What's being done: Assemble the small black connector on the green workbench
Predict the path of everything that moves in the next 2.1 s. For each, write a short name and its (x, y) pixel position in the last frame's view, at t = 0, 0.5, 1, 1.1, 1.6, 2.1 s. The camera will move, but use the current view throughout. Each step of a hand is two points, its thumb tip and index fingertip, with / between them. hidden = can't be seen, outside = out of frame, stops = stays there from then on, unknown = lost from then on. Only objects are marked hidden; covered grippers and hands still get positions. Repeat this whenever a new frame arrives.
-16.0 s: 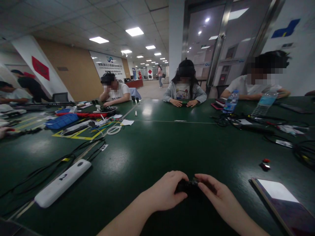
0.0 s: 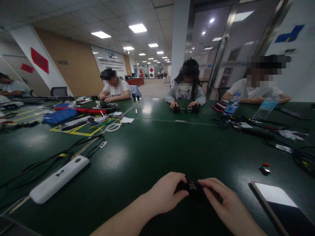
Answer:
small metal connector insert: (192, 186) (192, 189) (194, 189) (196, 183) (209, 174) (202, 179)
left hand: (187, 196)/(188, 184) (184, 192)/(187, 192) stops
right hand: (207, 188)/(199, 187) (199, 193)/(190, 188) (198, 193)/(193, 190) (200, 187)/(196, 184) (211, 177)/(208, 170) (205, 181)/(200, 174)

